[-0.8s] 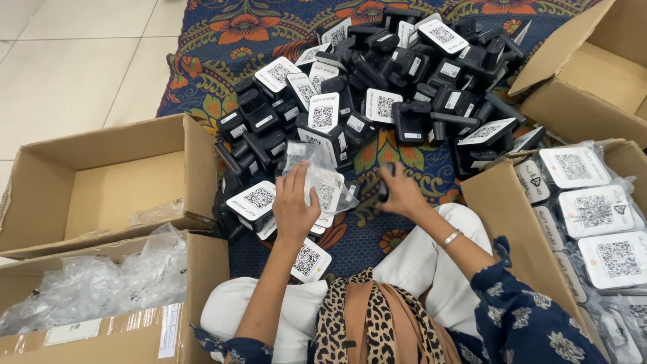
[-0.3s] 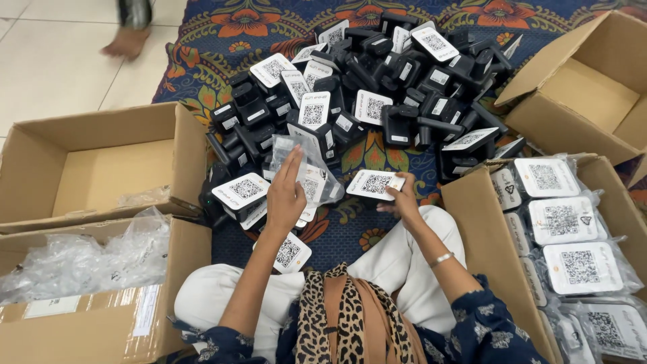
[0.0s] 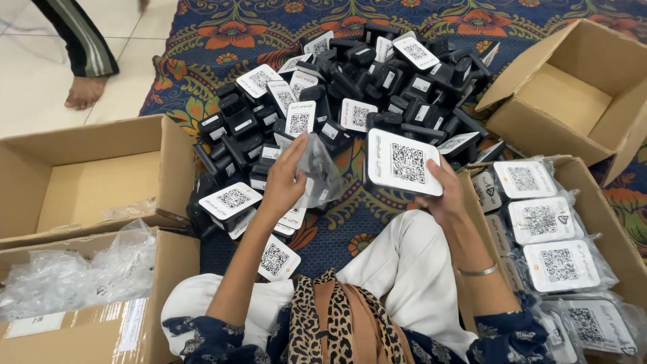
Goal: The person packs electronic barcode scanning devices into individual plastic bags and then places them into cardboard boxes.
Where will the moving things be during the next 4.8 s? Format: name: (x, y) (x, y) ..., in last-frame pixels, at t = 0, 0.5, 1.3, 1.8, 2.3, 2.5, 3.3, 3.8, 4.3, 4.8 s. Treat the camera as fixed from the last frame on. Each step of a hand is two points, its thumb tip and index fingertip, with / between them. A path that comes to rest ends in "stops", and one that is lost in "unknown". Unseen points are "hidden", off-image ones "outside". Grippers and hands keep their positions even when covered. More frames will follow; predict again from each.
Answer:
black device with white QR code face: (402, 163) (388, 167) (371, 177) (356, 205) (356, 204) (356, 204) (365, 202) (362, 200) (436, 163) (625, 303)
clear plastic bag: (316, 173) (344, 181) (368, 179) (354, 201) (361, 197) (363, 190) (366, 185) (364, 192) (435, 165) (625, 307)
left hand: (300, 174)/(308, 135) (333, 165)/(354, 119) (399, 194)/(413, 154) (376, 187)/(359, 158) (337, 170)/(340, 167) (335, 153)/(335, 150) (361, 192)/(358, 166) (362, 194)/(353, 184) (406, 169)/(408, 170) (574, 310)/(552, 283)
right hand: (427, 167)/(418, 153) (422, 157)/(413, 143) (394, 177)/(394, 170) (367, 181)/(363, 172) (390, 202)/(385, 191) (402, 183)/(398, 174) (373, 176)/(368, 171) (370, 177)/(382, 169) (462, 176)/(466, 171) outside/(630, 300)

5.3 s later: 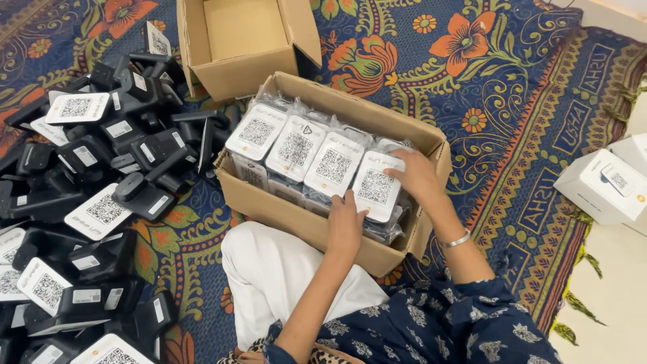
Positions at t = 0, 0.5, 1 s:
left hand: (367, 212)/(351, 197) (355, 228)/(360, 201) (281, 213)/(278, 201)
right hand: (386, 172)/(394, 155) (377, 171)/(388, 154) (262, 193)/(255, 175)

